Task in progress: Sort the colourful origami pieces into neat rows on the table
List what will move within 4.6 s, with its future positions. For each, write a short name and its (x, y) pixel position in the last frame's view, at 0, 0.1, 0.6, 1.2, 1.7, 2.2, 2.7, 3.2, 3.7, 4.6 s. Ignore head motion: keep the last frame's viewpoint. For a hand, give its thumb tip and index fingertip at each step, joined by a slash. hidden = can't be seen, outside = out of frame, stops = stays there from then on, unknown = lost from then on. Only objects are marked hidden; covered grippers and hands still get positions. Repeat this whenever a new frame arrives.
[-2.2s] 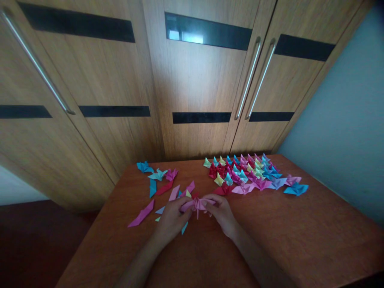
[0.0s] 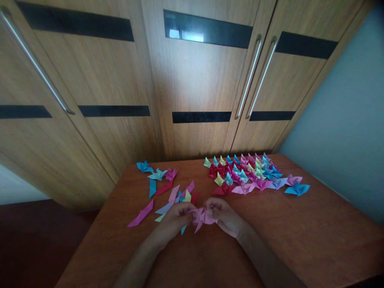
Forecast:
light pink origami butterfly: (202, 217) (203, 217) (199, 209) (201, 209) (202, 209) (202, 207) (204, 206) (192, 189) (203, 197) (282, 195)
left hand: (200, 215)/(200, 218) (201, 218)/(200, 220) (196, 207)/(197, 212) (198, 210)/(199, 212) (197, 210)/(199, 213) (194, 208)/(194, 210) (192, 209)/(192, 211) (187, 196)/(187, 196) (194, 200)/(196, 201) (193, 199)/(197, 204)
right hand: (208, 214)/(208, 212) (208, 215)/(210, 212) (205, 216)/(204, 209) (208, 213)/(208, 206) (210, 206)/(209, 207) (213, 204)/(213, 210) (221, 200)/(221, 208) (209, 197)/(209, 202) (208, 201)/(208, 203) (287, 201)/(288, 201)

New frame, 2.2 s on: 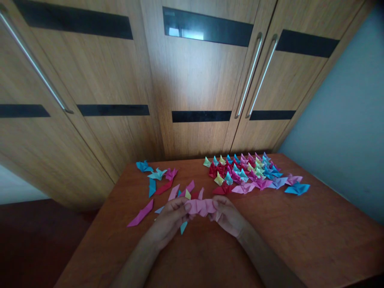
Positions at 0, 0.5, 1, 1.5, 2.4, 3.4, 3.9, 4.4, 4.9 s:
light pink origami butterfly: (202, 206) (204, 206) (192, 189) (203, 196) (282, 194) stops
left hand: (193, 207)/(194, 210) (192, 209)/(192, 211) (187, 195)/(187, 196) (194, 199)/(196, 200) (193, 199)/(197, 204) (191, 199)/(196, 204) (167, 185)/(168, 183) (154, 175)/(153, 173) (154, 169)/(154, 171)
right hand: (213, 204)/(213, 209) (221, 200)/(221, 208) (209, 196)/(209, 201) (208, 201)/(207, 203) (287, 201)/(288, 201) (285, 197)/(288, 197) (235, 200)/(233, 202) (199, 202)/(200, 210) (199, 202)/(200, 210)

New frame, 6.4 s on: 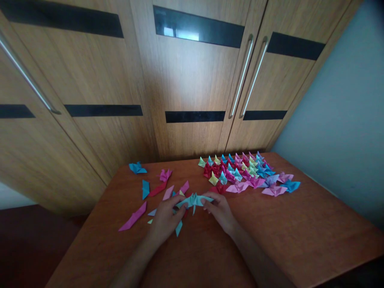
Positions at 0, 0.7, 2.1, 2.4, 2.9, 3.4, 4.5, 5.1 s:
mint green origami butterfly: (194, 201) (197, 207) (195, 203) (195, 201) (198, 203) (191, 193) (196, 200) (252, 192)
left hand: (188, 204)/(191, 207) (192, 208)/(194, 213) (195, 209)/(195, 209) (192, 207)/(192, 208) (190, 206)/(193, 212) (184, 197)/(186, 203) (192, 204)/(195, 210) (186, 198)/(190, 203)
right hand: (202, 200)/(199, 202) (206, 202)/(203, 206) (201, 204)/(200, 200) (207, 198)/(204, 195) (212, 190)/(210, 196) (204, 198)/(204, 203) (202, 200)/(202, 206) (256, 201)/(257, 201)

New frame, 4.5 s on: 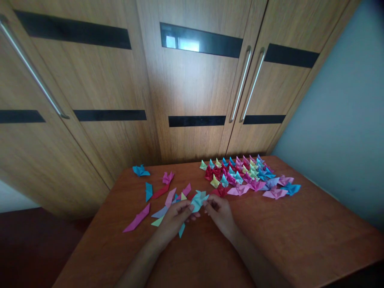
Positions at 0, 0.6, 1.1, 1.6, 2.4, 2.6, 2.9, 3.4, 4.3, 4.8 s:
mint green origami butterfly: (199, 201) (253, 195) (259, 196) stops
magenta origami butterfly: (168, 178) (168, 178) (168, 178) (168, 178) (168, 178) (168, 178) (168, 178) (168, 178) (189, 198) (194, 215)
left hand: (195, 206)/(198, 211) (189, 200)/(193, 205) (189, 200)/(193, 206) (190, 201)/(194, 206) (190, 201)/(194, 207) (191, 201)/(194, 207) (187, 198)/(190, 203) (164, 183)/(159, 178) (181, 200)/(181, 209) (187, 210)/(185, 221)
right hand: (204, 202)/(204, 208) (257, 204)/(258, 203) (263, 202)/(265, 200) (263, 200)/(265, 200) (264, 200)/(267, 199) (264, 200)/(269, 197) (227, 207)/(225, 205) (200, 210)/(197, 212) (204, 201)/(199, 209) (198, 212)/(196, 213)

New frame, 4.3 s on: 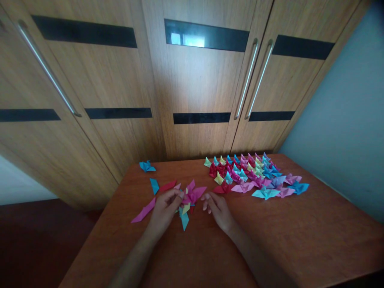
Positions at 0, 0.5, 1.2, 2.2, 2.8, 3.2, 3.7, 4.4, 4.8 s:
magenta origami butterfly: (193, 193) (198, 209) (197, 208) (198, 211) (201, 213) (201, 212) (201, 205) stops
left hand: (185, 194)/(185, 202) (191, 204)/(189, 214) (193, 209)/(198, 210) (193, 210)/(197, 211) (197, 210)/(194, 213) (195, 210)/(193, 212) (195, 207)/(191, 210) (198, 210)/(198, 211) (194, 207)/(198, 209)
right hand: (208, 196)/(202, 204) (201, 206)/(200, 208) (204, 204)/(201, 210) (201, 210)/(201, 211) (206, 210)/(208, 211) (207, 210)/(211, 209) (204, 210)/(205, 205) (205, 208)/(206, 206) (209, 202)/(208, 206)

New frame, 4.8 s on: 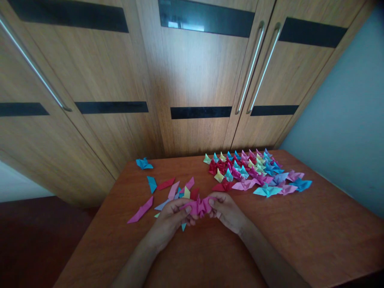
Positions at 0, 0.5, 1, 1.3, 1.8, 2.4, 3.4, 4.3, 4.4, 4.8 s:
magenta origami butterfly: (200, 206) (201, 206) (202, 204) (194, 192) (199, 198) (247, 195) stops
left hand: (193, 208)/(197, 209) (193, 206)/(193, 211) (189, 206)/(191, 210) (186, 199)/(187, 201) (192, 203)/(195, 205) (192, 203)/(196, 208) (192, 204)/(197, 209) (147, 178)/(149, 176) (144, 176)/(145, 174) (145, 170)/(148, 166)
right hand: (209, 202)/(208, 206) (210, 202)/(210, 202) (216, 193)/(217, 198) (219, 187)/(216, 191) (203, 205)/(202, 205) (253, 205)/(255, 204) (251, 200)/(255, 200) (194, 201)/(195, 207) (195, 201)/(195, 207) (196, 197)/(196, 204)

